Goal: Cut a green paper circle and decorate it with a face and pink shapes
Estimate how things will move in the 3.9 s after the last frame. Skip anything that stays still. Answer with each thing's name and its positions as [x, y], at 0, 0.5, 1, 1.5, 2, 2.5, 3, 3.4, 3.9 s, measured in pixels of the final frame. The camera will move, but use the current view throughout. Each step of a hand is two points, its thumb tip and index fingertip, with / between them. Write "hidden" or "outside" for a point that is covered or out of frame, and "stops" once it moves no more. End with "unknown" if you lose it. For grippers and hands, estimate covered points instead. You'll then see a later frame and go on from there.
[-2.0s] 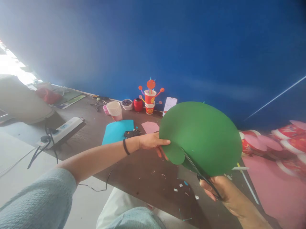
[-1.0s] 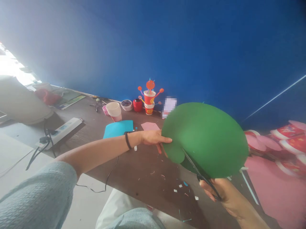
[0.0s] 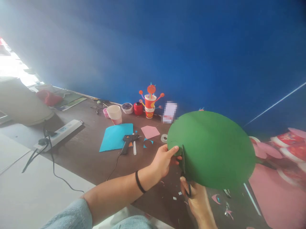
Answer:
large green paper circle: [211, 148] [200, 141] [205, 144] [209, 149] [204, 148] [207, 149] [210, 149] [214, 151] [217, 152]
small green paper circle: [176, 149] [173, 146] [174, 147] [177, 153] stops
black-handled scissors: [185, 173] [187, 187] [187, 178] [187, 172] [187, 171] [189, 171] [189, 173] stops
left hand: [181, 146]/[178, 149] [177, 142]/[175, 144] [178, 142]/[177, 144] [182, 150]/[182, 152] stops
right hand: [179, 176]/[186, 190] [185, 189]/[184, 200] [185, 180]/[185, 189] [186, 174]/[181, 181] [186, 175]/[182, 178] [187, 175]/[186, 184] [187, 176]/[186, 184] [185, 176]/[186, 185] [186, 176]/[187, 185]

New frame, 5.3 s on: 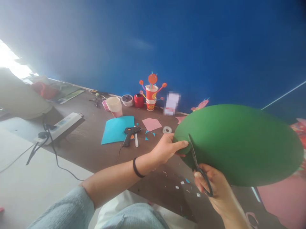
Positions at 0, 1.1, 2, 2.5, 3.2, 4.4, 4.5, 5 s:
large green paper circle: [238, 144] [232, 145] [217, 144] [219, 145] [216, 146] [223, 150] [223, 150] [222, 152]
small green paper circle: [184, 147] [183, 145] [174, 140] [175, 141] [178, 141] stops
black-handled scissors: [198, 168] [199, 167] [189, 160] [191, 161] [192, 159] [195, 160] stops
left hand: [191, 142]/[188, 145] [191, 141]/[187, 144] [181, 134]/[180, 137] [182, 135]/[180, 138] [186, 138]/[184, 139] [186, 139]/[184, 141] [186, 139]/[184, 142] [186, 136]/[185, 139]
right hand: [194, 169]/[200, 181] [194, 173]/[202, 180] [182, 162]/[191, 172] [182, 164]/[193, 173] [188, 160]/[194, 170] [188, 163]/[197, 172] stops

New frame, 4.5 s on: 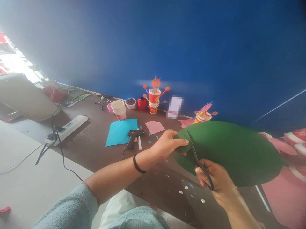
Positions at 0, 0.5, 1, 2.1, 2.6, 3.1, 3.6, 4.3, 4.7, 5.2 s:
large green paper circle: [228, 153] [227, 156] [223, 156] [218, 157] [216, 157] [214, 158] [213, 158] [212, 157] [210, 156] [205, 153]
left hand: [190, 142]/[188, 144] [190, 139]/[189, 142] [190, 140]/[188, 144] [188, 141]/[187, 145] [189, 140]/[187, 144] [188, 141]/[185, 145] [189, 138]/[187, 142] [189, 139]/[187, 143] [188, 139]/[187, 143] [190, 136]/[187, 139]
right hand: [193, 166]/[202, 176] [193, 166]/[203, 177] [192, 169]/[204, 177] [193, 172]/[203, 178] [192, 171]/[204, 179] [192, 174]/[203, 180] [193, 172]/[202, 179] [191, 171]/[204, 179] [194, 172]/[204, 180] [193, 169]/[204, 179]

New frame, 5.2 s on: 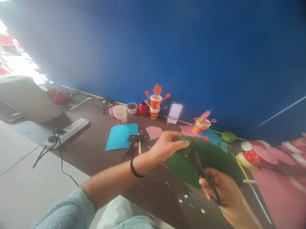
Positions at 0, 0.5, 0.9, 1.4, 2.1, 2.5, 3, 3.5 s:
large green paper circle: [205, 161] [206, 159] [201, 158] [195, 158] [195, 158] [193, 157] [191, 156] [190, 156]
black-handled scissors: [203, 173] [205, 174] [207, 174] [210, 177] [214, 177] [216, 178] stops
left hand: [191, 143]/[188, 146] [191, 141]/[189, 143] [192, 142]/[189, 146] [192, 144]/[189, 148] [193, 146]/[191, 149] [192, 147]/[191, 150] [193, 148]/[189, 152] [192, 148]/[187, 153]
right hand: [193, 177]/[204, 187] [197, 176]/[207, 189] [196, 178]/[207, 188] [202, 179]/[212, 188] [206, 182]/[215, 189] [204, 184]/[219, 190] [207, 182]/[223, 191] [208, 184]/[218, 189]

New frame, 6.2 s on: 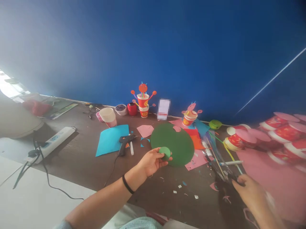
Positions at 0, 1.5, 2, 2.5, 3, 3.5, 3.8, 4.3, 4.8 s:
large green paper circle: [173, 144] [166, 158] [175, 181] [173, 164] [172, 164] [173, 168] [173, 167] [172, 164] [172, 163]
small green paper circle: [164, 153] [142, 156] [150, 161] [158, 150] [167, 154] hidden hidden hidden hidden
black-handled scissors: [226, 176] hidden hidden hidden [220, 166] stops
left hand: [165, 154]/[166, 151] [145, 153]/[144, 154] [154, 159]/[154, 161] [159, 149]/[160, 150] [169, 152]/[169, 149] [161, 161]/[167, 152] [167, 178]/[169, 165] [165, 177]/[168, 164] [160, 169]/[168, 167]

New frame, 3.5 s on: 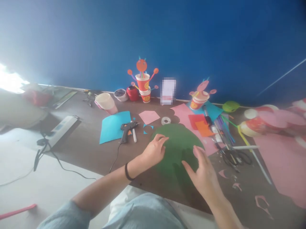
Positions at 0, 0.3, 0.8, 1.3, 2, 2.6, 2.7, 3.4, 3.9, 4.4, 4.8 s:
white marker with blue end: [245, 148] [245, 148] [245, 148] [245, 148] [241, 147] [260, 142] [253, 141] [200, 134] [199, 139] [197, 140] [197, 141]
left hand: [164, 148]/[171, 139] [171, 165]/[173, 152] [169, 164]/[172, 151] [164, 157]/[172, 155] [168, 162]/[171, 161] [168, 165]/[173, 163] [170, 169]/[175, 164] [189, 180]/[189, 163] [194, 177]/[190, 155] [192, 175]/[189, 156] [192, 176]/[188, 160]
right hand: [185, 161]/[196, 145] [181, 154]/[185, 142] [177, 159]/[175, 150] [188, 157]/[185, 155] [253, 150]/[247, 145] [272, 137]/[263, 139] unknown

